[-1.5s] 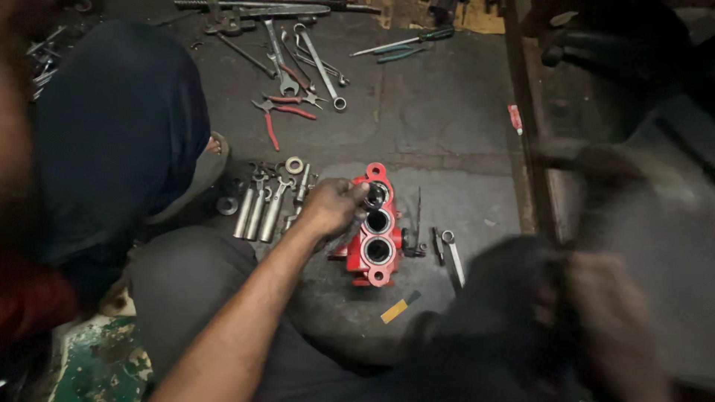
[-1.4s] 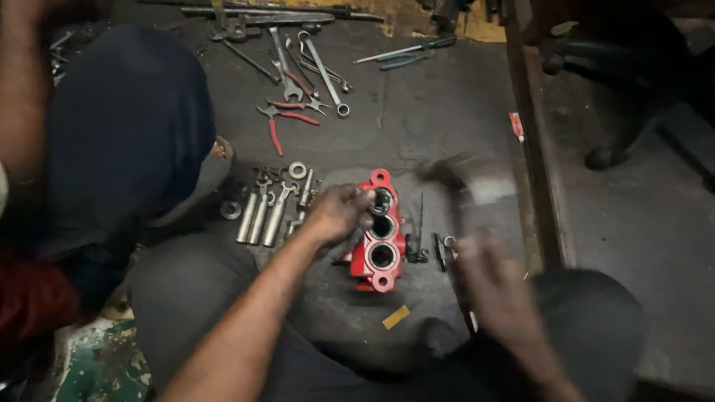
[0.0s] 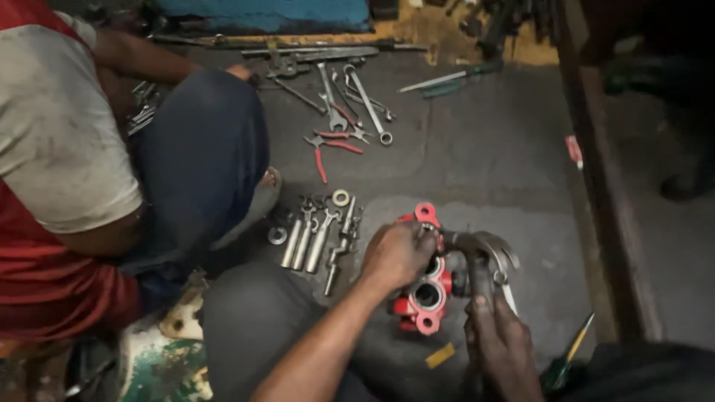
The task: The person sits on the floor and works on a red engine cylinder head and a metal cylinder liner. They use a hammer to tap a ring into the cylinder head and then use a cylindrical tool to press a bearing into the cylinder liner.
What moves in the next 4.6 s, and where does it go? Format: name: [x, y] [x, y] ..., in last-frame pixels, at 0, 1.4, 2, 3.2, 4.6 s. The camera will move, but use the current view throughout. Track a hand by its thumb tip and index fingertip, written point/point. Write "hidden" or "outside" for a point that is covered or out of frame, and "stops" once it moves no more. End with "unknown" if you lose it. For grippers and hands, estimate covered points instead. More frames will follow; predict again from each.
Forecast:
claw hammer: [480, 266] [447, 317] [504, 222] hidden hidden
small dark metal ring: [428, 237] [441, 231] [414, 200] [379, 197] [437, 223]
dirty grey rag: hidden hidden hidden [367, 250] [505, 198]
left hand: [435, 232]/[423, 234] [434, 226]/[421, 232] [417, 202]/[397, 200] [382, 202]/[400, 194] [437, 231]/[455, 226]
right hand: [479, 300]/[468, 309] [458, 321]/[482, 309] [527, 235]/[542, 226] [609, 286]/[632, 283] [483, 214]/[502, 185]

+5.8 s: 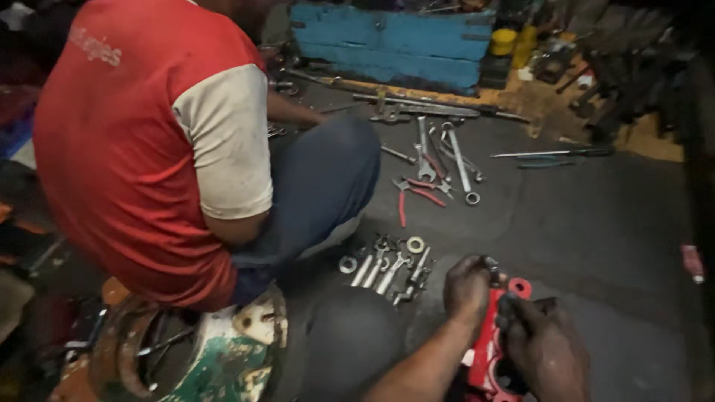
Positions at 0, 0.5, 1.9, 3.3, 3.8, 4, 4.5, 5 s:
red cylinder head: [494, 341] [495, 327] [517, 334] [484, 328] [481, 322] [481, 327] [489, 330] [485, 337]
small dark metal ring: [492, 268] [472, 258] [486, 256] [457, 245] [462, 243] [461, 243] [462, 245] [454, 246]
dirty grey rag: [509, 310] [547, 269] [541, 297] [529, 300] [505, 287] [513, 289] [533, 291] [499, 300]
left hand: [483, 270]/[491, 266] [471, 255]/[477, 256] [483, 260]/[489, 261] [457, 241]/[453, 242] [459, 242]/[453, 240] [460, 240]/[452, 237] [459, 243]/[450, 240] [456, 244]/[444, 245]
right hand: [507, 317]/[510, 302] [541, 293]/[532, 277] [533, 298]/[545, 299] [532, 289]/[545, 294] [493, 325]/[504, 293] [493, 321]/[507, 311] [537, 289]/[533, 285] [500, 321]/[495, 307]

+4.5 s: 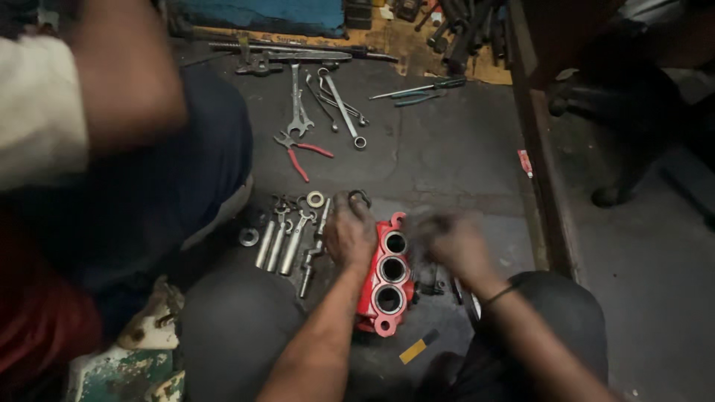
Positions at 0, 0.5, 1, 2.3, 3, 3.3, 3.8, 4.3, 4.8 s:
red cylinder head: [387, 275] [383, 283] [387, 299] stops
small dark metal ring: [359, 201] [351, 204] [355, 199] [404, 216] [366, 215] [377, 217] [381, 223] [388, 226] [380, 209]
dirty grey rag: [425, 229] [395, 245] [473, 237] [465, 229] [444, 213] [406, 226] [464, 210] [422, 208] [428, 205]
left hand: [355, 199]/[348, 198] [352, 201]/[342, 204] [353, 197]/[347, 200] [393, 220]/[396, 220] [363, 217]/[388, 219] [369, 221]/[396, 222] [380, 218]/[417, 214] [390, 223]/[420, 226] [393, 202]/[431, 185]
right hand: [427, 226]/[424, 224] [399, 264]/[393, 252] [472, 237]/[461, 231] [460, 221]/[457, 216] [448, 218]/[454, 197] [404, 223]/[407, 206] [470, 198]/[456, 191] [428, 203]/[425, 200] [428, 202]/[439, 189]

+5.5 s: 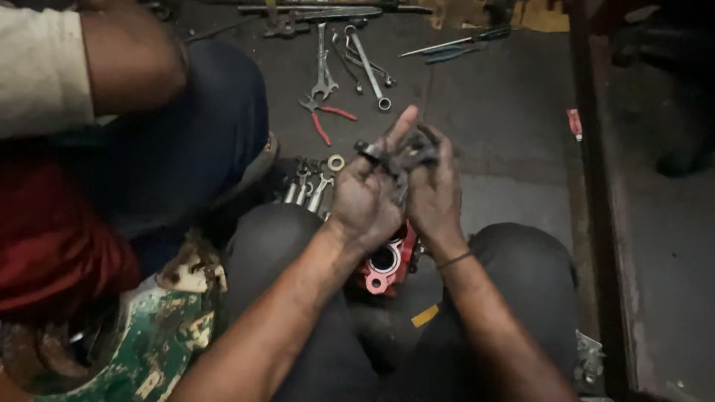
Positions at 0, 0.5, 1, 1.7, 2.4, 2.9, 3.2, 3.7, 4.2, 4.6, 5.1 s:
small dark metal ring: [370, 153] [347, 146] [358, 148] [347, 146] [321, 146] [306, 142] [306, 147] [304, 150] [341, 157] [354, 154] [388, 129]
dirty grey rag: [411, 156] [485, 159] [453, 163] [405, 184] [383, 237] [303, 351] [395, 247] [296, 375] [470, 185] [462, 165] [452, 171]
left hand: [377, 147]/[412, 117] [361, 128]/[406, 95] [365, 132]/[413, 117] [359, 131]/[405, 102] [324, 127]/[367, 93] [315, 130]/[351, 97] [310, 136]/[349, 106] [297, 150]/[347, 117] [345, 154]/[366, 156] [365, 163]/[361, 165] [380, 130]/[403, 139]
right hand: [421, 165]/[429, 135] [494, 144]/[498, 126] [461, 151]/[457, 138] [411, 179]/[422, 162] [392, 263]/[398, 227] [318, 357]/[310, 332] [393, 285]/[397, 250] [359, 367]/[341, 339] [476, 189]/[483, 172] [475, 178]/[473, 164] [442, 183]/[454, 177]

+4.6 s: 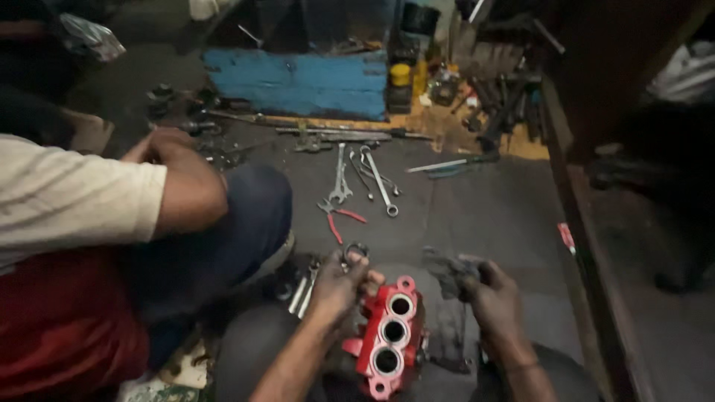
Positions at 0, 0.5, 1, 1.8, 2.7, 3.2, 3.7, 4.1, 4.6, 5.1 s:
red cylinder head: [389, 337] [389, 337] [389, 337] [389, 337] [389, 337] [389, 337] [389, 337] [389, 337] [393, 333] [421, 324]
claw hammer: hidden hidden hidden hidden hidden hidden hidden hidden [458, 350] [483, 348]
small dark metal ring: [355, 256] [386, 239] [421, 269] [415, 275] [400, 268] [376, 280] [390, 280] [376, 293] [363, 289] [386, 269]
dirty grey rag: [451, 271] [441, 277] [406, 303] [403, 308] [382, 305] [357, 307] [380, 317] [366, 326] [359, 320] [384, 304]
left hand: [365, 265]/[361, 266] [379, 239]/[398, 247] [413, 267]/[411, 268] [412, 272]/[407, 275] [394, 268]/[385, 263] [367, 280]/[362, 270] [388, 287]/[386, 278] [374, 291]/[369, 293] [362, 293]/[367, 296] [390, 271]/[394, 276]
right hand: [463, 284]/[461, 270] [433, 288]/[444, 282] [441, 274]/[434, 264] [431, 280]/[422, 267] [563, 272]/[559, 261] outside outside unknown

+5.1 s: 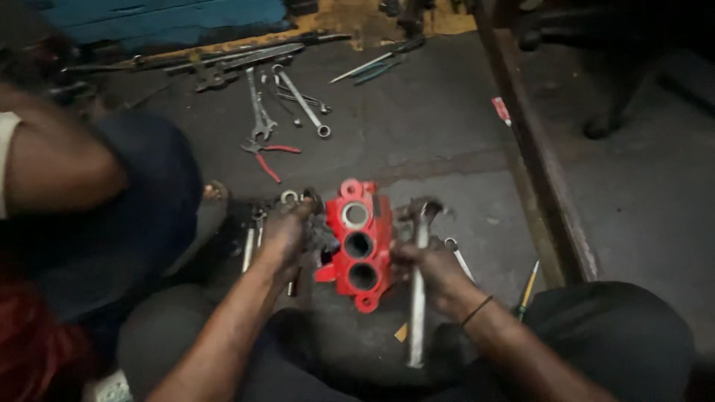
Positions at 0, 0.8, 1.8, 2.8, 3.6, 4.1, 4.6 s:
red cylinder head: [357, 246] [503, 248] [484, 246] stops
claw hammer: [421, 251] [545, 275] [409, 265] [393, 247] [396, 247] [387, 253] [384, 256]
small dark metal ring: [309, 201] [482, 216] [368, 252] [373, 244] stops
dirty grey rag: [316, 237] hidden [361, 282] [367, 272] [364, 270] stops
left hand: [313, 202]/[322, 206] [481, 212]/[490, 212] [366, 256]/[365, 260] [366, 245]/[367, 249] stops
right hand: [398, 245]/[395, 247] [534, 248]/[533, 253] [397, 278]/[409, 257] [386, 263]/[397, 261] [389, 264]/[399, 255] [385, 268]/[398, 261] [378, 268]/[394, 266]

